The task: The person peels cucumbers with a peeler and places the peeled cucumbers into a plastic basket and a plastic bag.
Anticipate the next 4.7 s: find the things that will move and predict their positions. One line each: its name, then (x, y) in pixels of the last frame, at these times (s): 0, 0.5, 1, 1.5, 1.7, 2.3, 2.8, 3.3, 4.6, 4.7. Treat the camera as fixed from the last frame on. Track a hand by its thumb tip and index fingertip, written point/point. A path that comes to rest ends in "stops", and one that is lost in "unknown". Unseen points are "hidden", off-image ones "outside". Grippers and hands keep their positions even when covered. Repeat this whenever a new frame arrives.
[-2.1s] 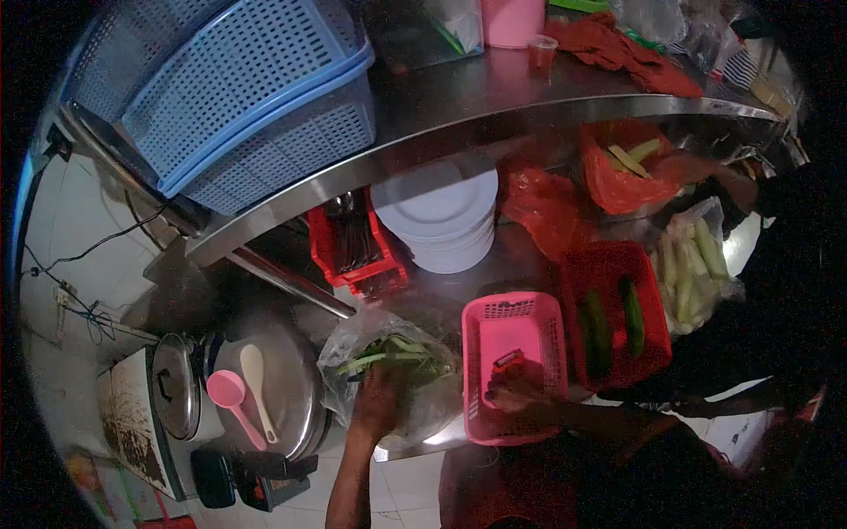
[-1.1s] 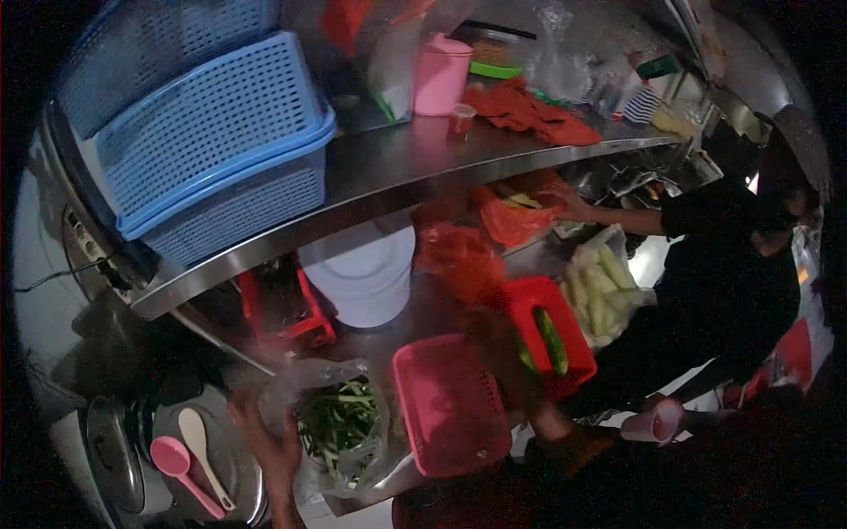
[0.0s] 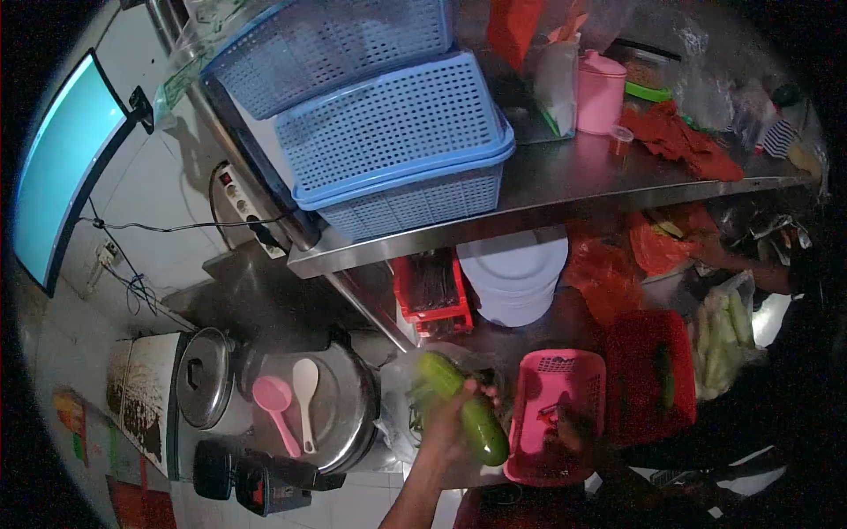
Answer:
red vegetable peeler: (549, 415) (500, 418) (407, 414) (452, 404) (434, 385) (428, 397) (454, 403) (452, 402) (385, 387) (375, 377)
large cucumber: (464, 407) (442, 430) (420, 461) (438, 491) (415, 474) (407, 469) (399, 453) (400, 430) (395, 409) (402, 411)
left hand: (469, 390)/(474, 382) (440, 426)/(446, 409) (429, 456)/(416, 432) (432, 487)/(436, 455) (422, 469)/(419, 441) (411, 465)/(411, 444) (409, 448)/(396, 427) (360, 404)/(392, 407) (349, 386)/(383, 376) (355, 386)/(389, 377)
right hand: (544, 431)/(543, 406) (543, 426)/(549, 414) (410, 412)/(424, 400) (444, 403)/(448, 381) (433, 392)/(447, 372) (424, 395)/(441, 383) (446, 402)/(466, 383) (468, 407)/(448, 388) (424, 393)/(406, 367) (413, 382)/(395, 356)

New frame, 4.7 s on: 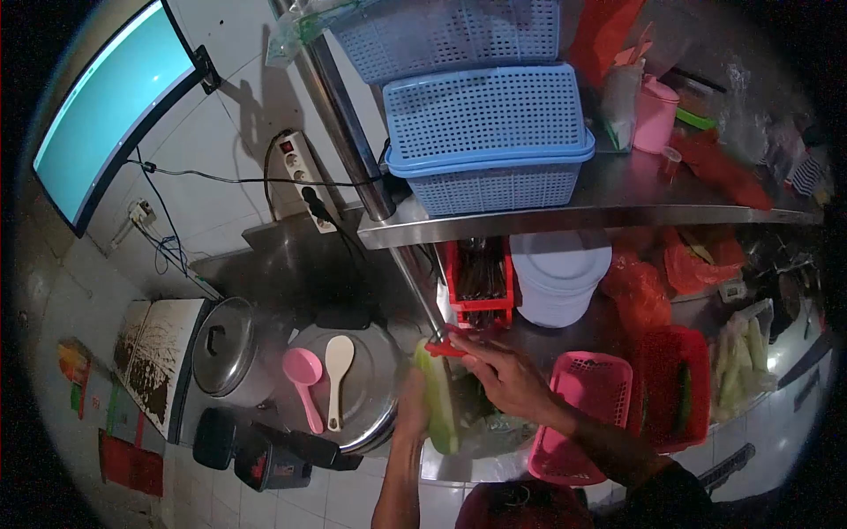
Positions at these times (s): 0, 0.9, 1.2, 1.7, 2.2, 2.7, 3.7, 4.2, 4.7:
red vegetable peeler: (447, 345) (439, 348) (479, 443) (450, 352) (483, 433) (449, 349) (447, 346) (484, 436) (458, 342)
large cucumber: (437, 397) (431, 397) (403, 375) (436, 401) (406, 369) (433, 402) (436, 397) (413, 376) (448, 395)
left hand: (406, 362)/(437, 357) (407, 361)/(432, 359) (368, 356)/(391, 345) (420, 370)/(429, 362) (360, 352)/(387, 343) (424, 372)/(435, 368) (423, 369)/(435, 362) (360, 358)/(388, 345) (421, 369)/(446, 362)
right hand: (471, 360)/(457, 332) (464, 366)/(449, 339) (497, 442)/(484, 421) (474, 363)/(458, 339) (496, 438)/(483, 418) (476, 361)/(456, 340) (471, 353)/(453, 333) (493, 438)/(482, 422) (482, 353)/(467, 329)

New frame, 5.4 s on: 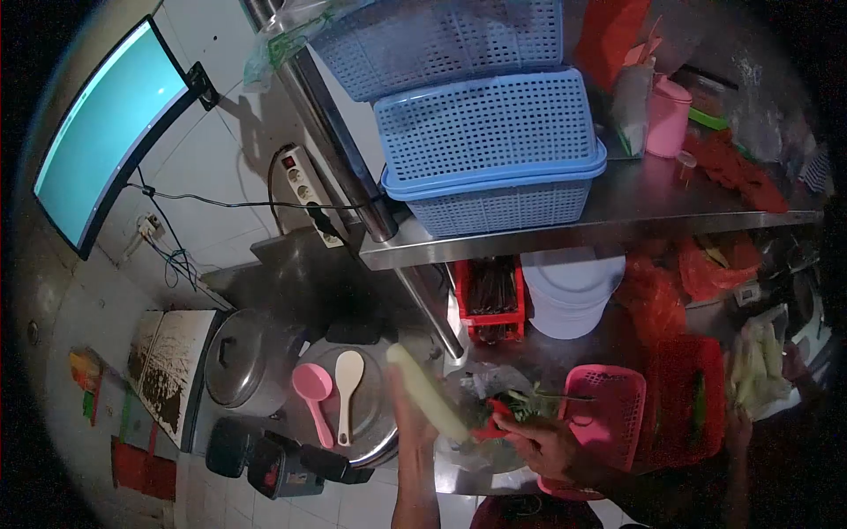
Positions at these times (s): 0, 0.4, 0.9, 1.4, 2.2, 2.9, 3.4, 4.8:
red vegetable peeler: (494, 423) (457, 358) (501, 416) (490, 431) (502, 450) (484, 442) (457, 376) (480, 425)
large cucumber: (427, 393) (450, 405) (428, 398) (427, 396) (421, 396) (421, 394) (450, 423) (427, 390)
left hand: (384, 366)/(419, 359) (426, 381)/(442, 374) (381, 372)/(413, 362) (385, 373)/(414, 362) (383, 369)/(408, 357) (381, 370)/(408, 363) (421, 394)/(436, 378) (394, 358)/(419, 354)
right hand: (509, 437)/(497, 414) (481, 373)/(466, 353) (513, 431)/(505, 409) (504, 439)/(494, 416) (509, 451)/(499, 432) (494, 449)/(481, 430) (485, 394)/(468, 368) (494, 433)/(482, 417)

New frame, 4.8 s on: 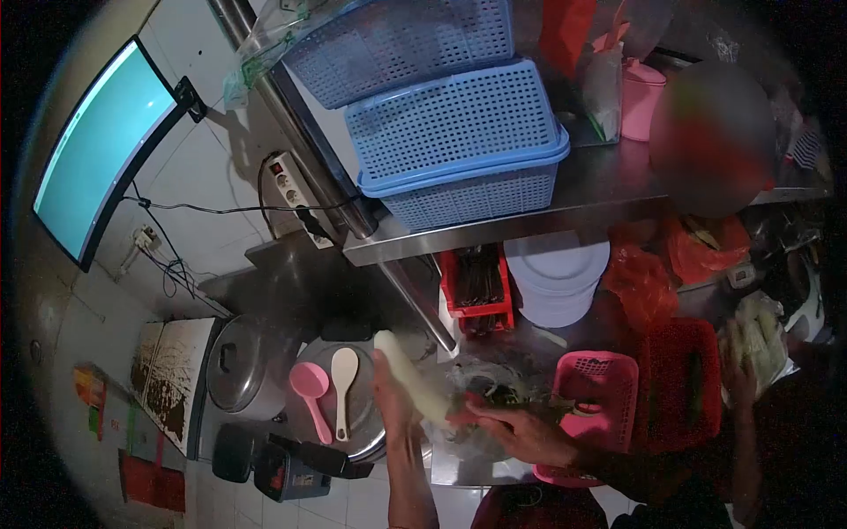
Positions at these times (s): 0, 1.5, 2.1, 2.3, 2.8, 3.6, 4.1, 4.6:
red vegetable peeler: (466, 411) (497, 408) hidden hidden hidden (570, 400) (578, 388) (550, 345)
large cucumber: (414, 380) (403, 379) (510, 396) (626, 392) (679, 384) stops
left hand: (381, 349)/(406, 346) (371, 352)/(392, 351) (509, 379)/(514, 377) (638, 390)/(629, 380) (653, 417)/(653, 394) (491, 428)/(491, 400) (494, 467)/(500, 448) (506, 473)/(518, 457)
right hand: (480, 419)/(468, 404) (516, 413)/(490, 408) (632, 382)/(632, 370) (669, 400)/(667, 382) (694, 395)/(693, 389) (586, 407)/(584, 389) (581, 398)/(583, 392) (542, 347)/(543, 333)

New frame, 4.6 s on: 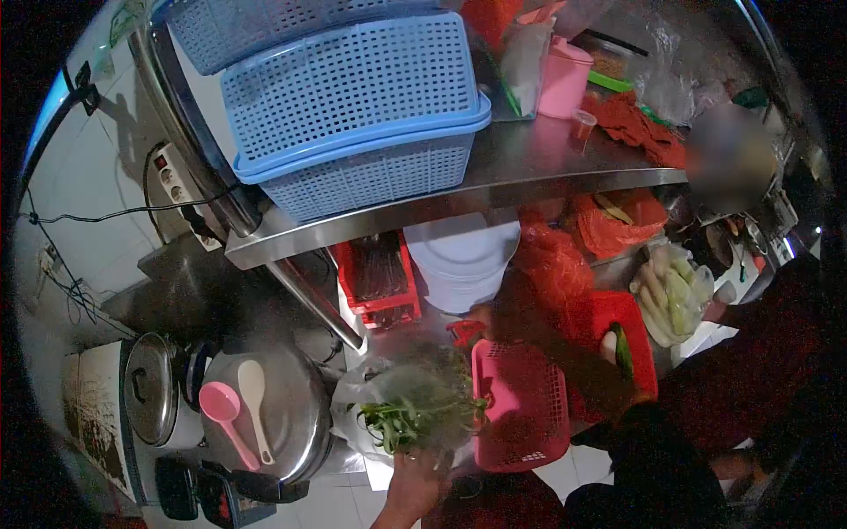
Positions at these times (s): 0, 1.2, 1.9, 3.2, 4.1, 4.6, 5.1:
red vegetable peeler: (464, 332) (454, 348) (469, 407) (400, 389) hidden hidden (452, 414)
slender cucumber: (623, 352) (623, 352) (623, 352) (623, 352) (619, 363) (587, 334) (400, 452)
left hand: (449, 473)/(457, 454) (390, 426)/(382, 406) (394, 397)/(398, 383) (348, 346)/(345, 344) (630, 430)/(626, 407) (589, 350)/(581, 335) (419, 454)/(401, 439)
right hand: (457, 335)/(456, 321) (454, 357)/(429, 347) (473, 415)/(460, 392) (410, 403)/(391, 384) (606, 332)/(607, 316) (631, 335)/(626, 286) (452, 399)/(452, 391)

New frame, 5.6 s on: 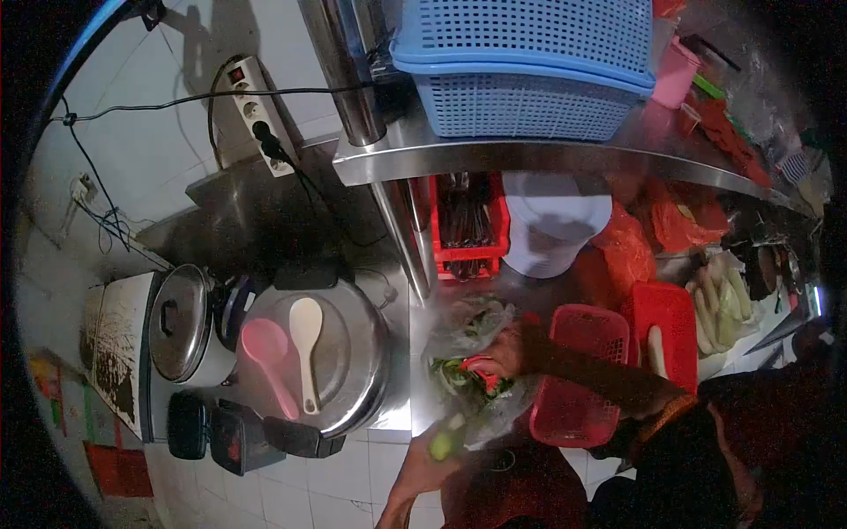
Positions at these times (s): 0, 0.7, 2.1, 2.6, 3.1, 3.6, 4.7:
red vegetable peeler: (482, 369) (484, 370) (471, 326) (475, 318) (484, 390) (499, 332) (473, 325)
slender cucumber: (445, 440) (458, 408) (456, 378) (472, 372) (438, 371) (457, 384) (451, 379)
left hand: (459, 442)/(451, 424) (471, 420)/(456, 399) (442, 346)/(448, 336) (452, 332)/(456, 318) (407, 332)/(423, 328) (433, 349)/(448, 349) (433, 345)/(444, 344)
right hand: (466, 366)/(474, 350) (478, 355)/(493, 349) (493, 331)/(481, 303) (494, 334)/(481, 309) (502, 388)/(487, 366) (519, 344)/(510, 327) (494, 333)/(478, 308)

